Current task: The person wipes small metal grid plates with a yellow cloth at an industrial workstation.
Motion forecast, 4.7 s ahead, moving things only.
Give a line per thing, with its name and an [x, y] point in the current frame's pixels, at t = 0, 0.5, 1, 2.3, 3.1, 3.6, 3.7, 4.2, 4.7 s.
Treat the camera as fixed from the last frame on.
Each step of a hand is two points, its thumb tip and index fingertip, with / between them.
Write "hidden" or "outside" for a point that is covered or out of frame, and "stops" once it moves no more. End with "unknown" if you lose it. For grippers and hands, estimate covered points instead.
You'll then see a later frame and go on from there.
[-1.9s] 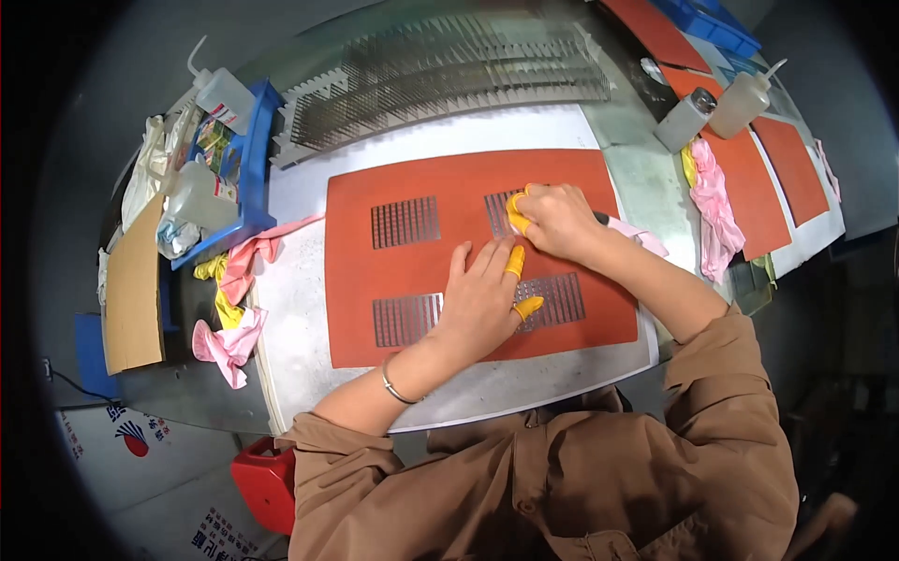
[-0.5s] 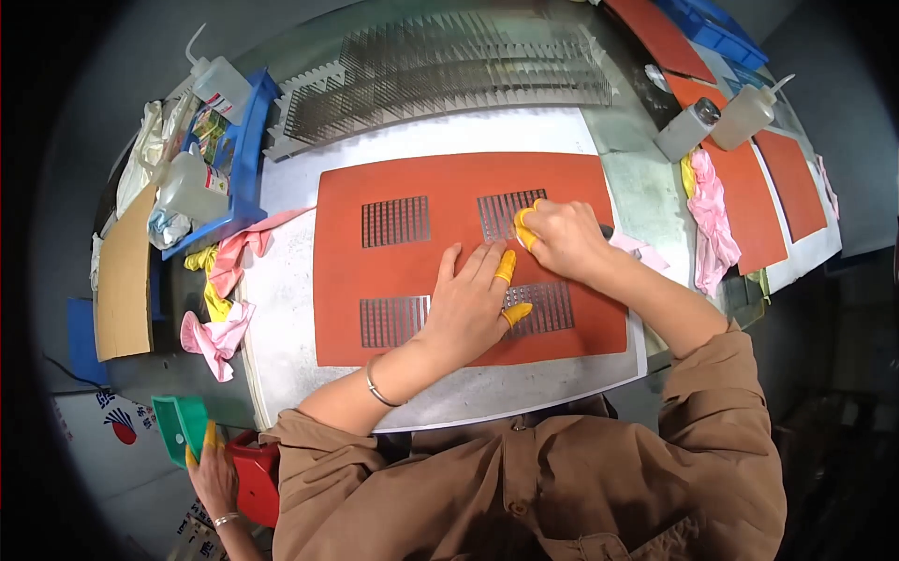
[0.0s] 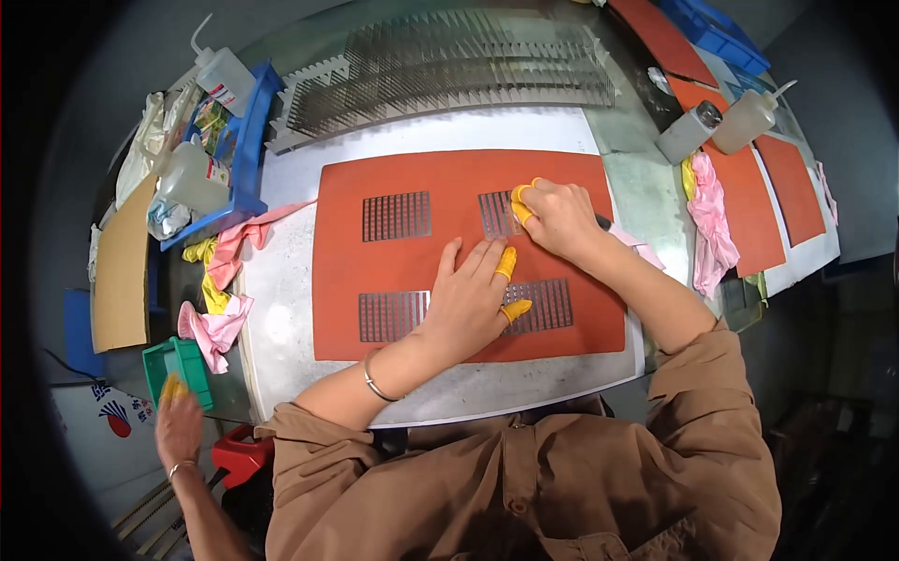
pale pink wiping cloth: [635, 245] [631, 240] [624, 225] [640, 233] [629, 229] [749, 182] [743, 175] [747, 161] [607, 247]
left hand: [523, 303]/[506, 260] [521, 308]/[507, 263] [526, 303]/[511, 258] [535, 292]/[517, 245] [510, 292]/[501, 249] [529, 311]/[523, 262] stops
right hand: [528, 213]/[529, 207] [526, 218]/[529, 213] [525, 195]/[525, 191] [611, 172]/[606, 169] [609, 168]/[606, 166] [725, 121]/[723, 112] [722, 116]/[720, 108] [722, 105]/[720, 100] [550, 195]/[552, 183]

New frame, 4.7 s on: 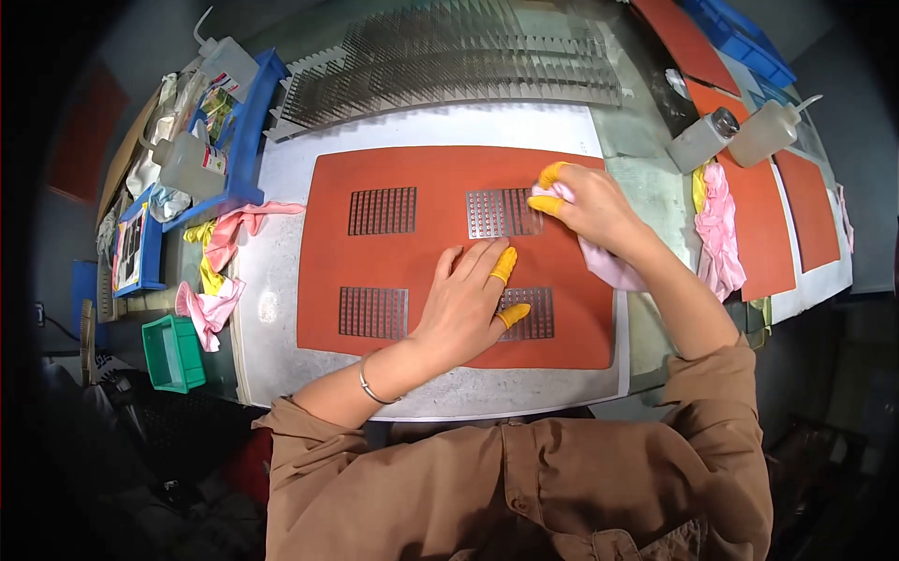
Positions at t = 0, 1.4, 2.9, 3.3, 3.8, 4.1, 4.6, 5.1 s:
left hand: [520, 309]/[505, 262] [528, 303]/[513, 256] [540, 299]/[521, 255] [538, 294]/[518, 252] [541, 295]/[523, 256] [544, 298]/[524, 261] [523, 308]/[506, 267] [522, 305]/[507, 263]
right hand: [542, 196]/[545, 184] [517, 198]/[520, 191] [526, 202]/[532, 194] [524, 185]/[527, 179] [527, 203]/[528, 191] [526, 214]/[529, 199] [515, 205]/[517, 197] [517, 191]/[519, 187]

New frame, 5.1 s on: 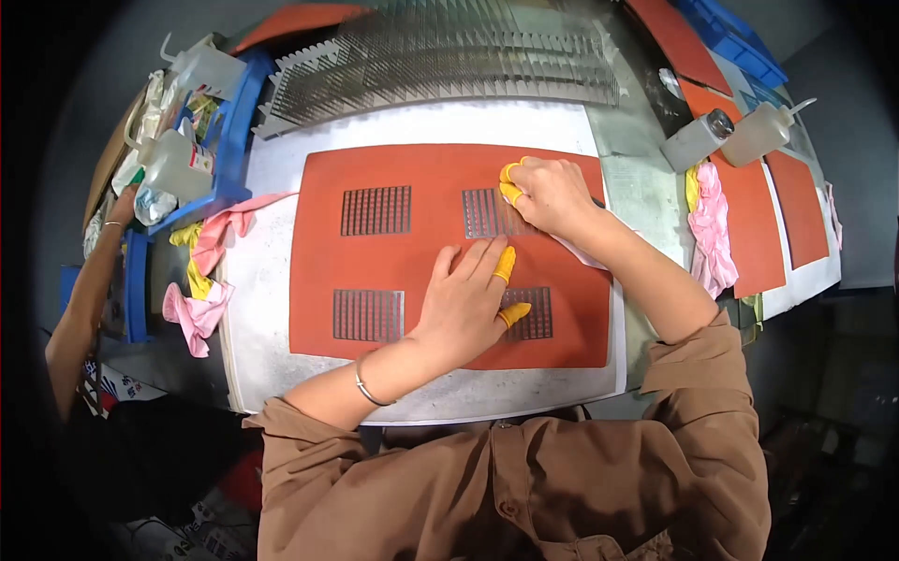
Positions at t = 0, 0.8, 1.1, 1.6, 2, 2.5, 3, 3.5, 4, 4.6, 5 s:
pale pink wiping cloth: [579, 252] [588, 260] [581, 255] [627, 242] [625, 277] [748, 195] [758, 187] [607, 247] [624, 233] [635, 233] [637, 253]
right hand: [513, 192]/[515, 187] [518, 197]/[515, 191] [515, 193]/[517, 189] [517, 226]/[519, 223] [577, 209]/[579, 199] [735, 123]/[732, 116] [728, 114]/[730, 108] [524, 207]/[529, 194] [508, 199]/[512, 192] [522, 192]/[526, 189] [543, 215]/[543, 208]

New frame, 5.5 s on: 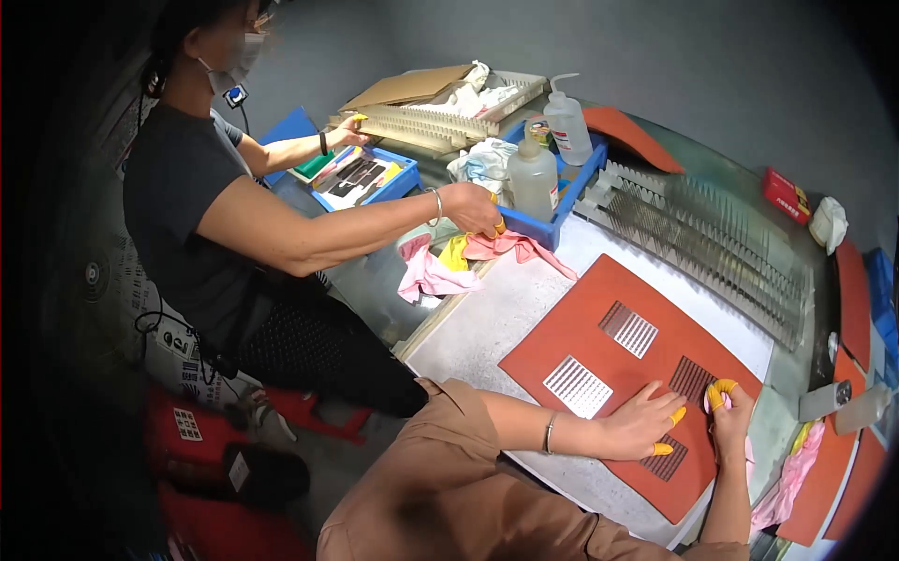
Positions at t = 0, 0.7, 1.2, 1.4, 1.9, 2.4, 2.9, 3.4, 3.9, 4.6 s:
pale pink wiping cloth: [728, 424] [727, 428] [738, 430] [722, 452] hidden hidden hidden hidden hidden [729, 435]
blue tray with squeeze bottles and rags: [531, 185] [531, 185] [545, 178] [529, 182] [529, 173] [513, 175] [523, 177] [526, 177] [522, 184] [521, 190]
red rubber sheet: [629, 137] [629, 137] [629, 137] [629, 137] [629, 137] [592, 118] [606, 118] [623, 129] [611, 130] [646, 149]
left hand: [665, 452]/[668, 416] [522, 226]/[530, 243] [553, 213]/[557, 220] [544, 217]/[551, 231] [556, 225]/[559, 242] [531, 244]/[537, 242] [526, 232]/[534, 231] [526, 230]/[537, 231] [518, 238]/[529, 236] [463, 200]/[466, 213]
right hand: [711, 392]/[712, 392] [707, 392]/[707, 391] [720, 392]/[721, 389] [718, 399]/[723, 389] [676, 154]/[672, 119] [610, 145]/[614, 132] [628, 111]/[629, 115] [650, 121]/[655, 123] [661, 148]/[656, 137] [561, 197]/[553, 213]

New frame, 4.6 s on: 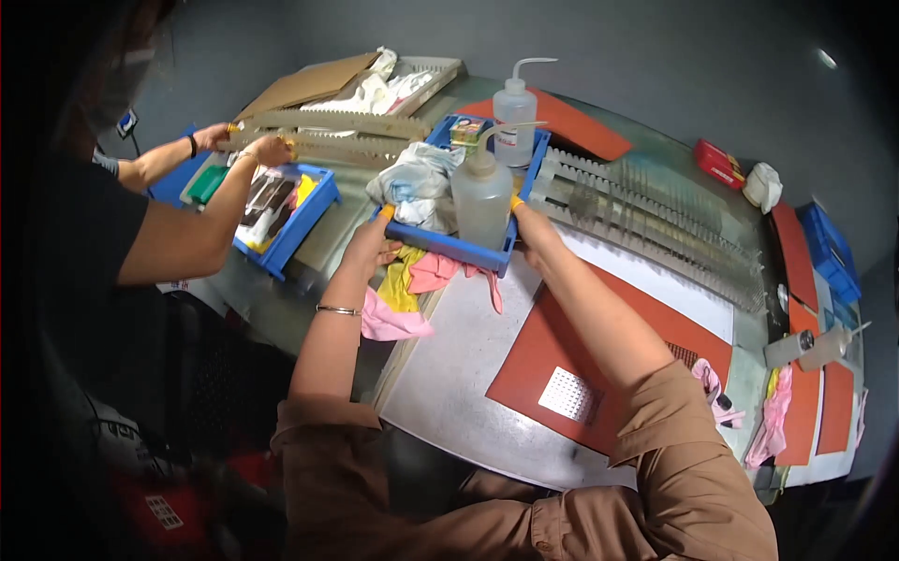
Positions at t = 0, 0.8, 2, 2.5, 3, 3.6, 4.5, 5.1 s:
blue tray with squeeze bottles and rags: [464, 194] [482, 163] [879, 292] hidden [836, 421] [827, 406] [835, 409] [826, 393]
left hand: [393, 210]/[396, 223] [374, 157]/[385, 166] [420, 268]/[414, 237] [405, 260]/[401, 234] [457, 262]/[450, 243] [448, 212]/[437, 192] [504, 176]/[508, 169] [440, 132]/[428, 132]
right hand: [508, 196]/[497, 212] [543, 150]/[528, 157] unknown

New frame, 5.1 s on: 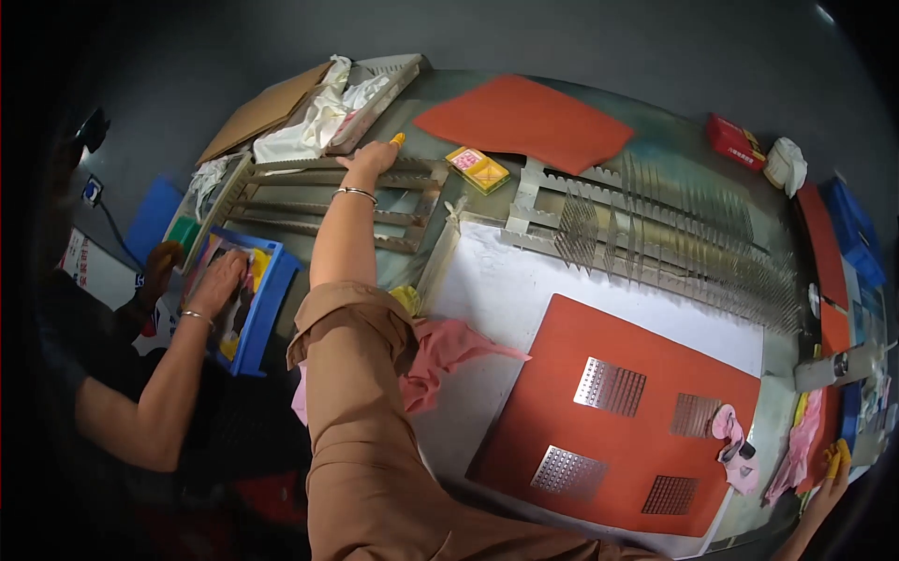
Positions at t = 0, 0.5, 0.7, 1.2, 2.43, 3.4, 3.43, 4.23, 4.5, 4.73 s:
toothed metal rack: [334, 201] [334, 201] [329, 203] [335, 198] [339, 197] [345, 191] [343, 192] [345, 185] [351, 182] [351, 181]
left hand: [397, 145]/[386, 146] [387, 128]/[374, 121] [367, 173]/[362, 171] [395, 184]/[386, 179] [392, 179]/[381, 177] [367, 180]/[359, 178] [372, 177]/[363, 176] [393, 180]/[394, 174] stops
right hand: [836, 466]/[841, 447] [833, 453]/[835, 434] [813, 427]/[810, 413] [792, 430]/[787, 419] [785, 438]/[779, 431] [786, 446]/[781, 440] [786, 447]/[781, 442] [779, 440]/[773, 438] stops

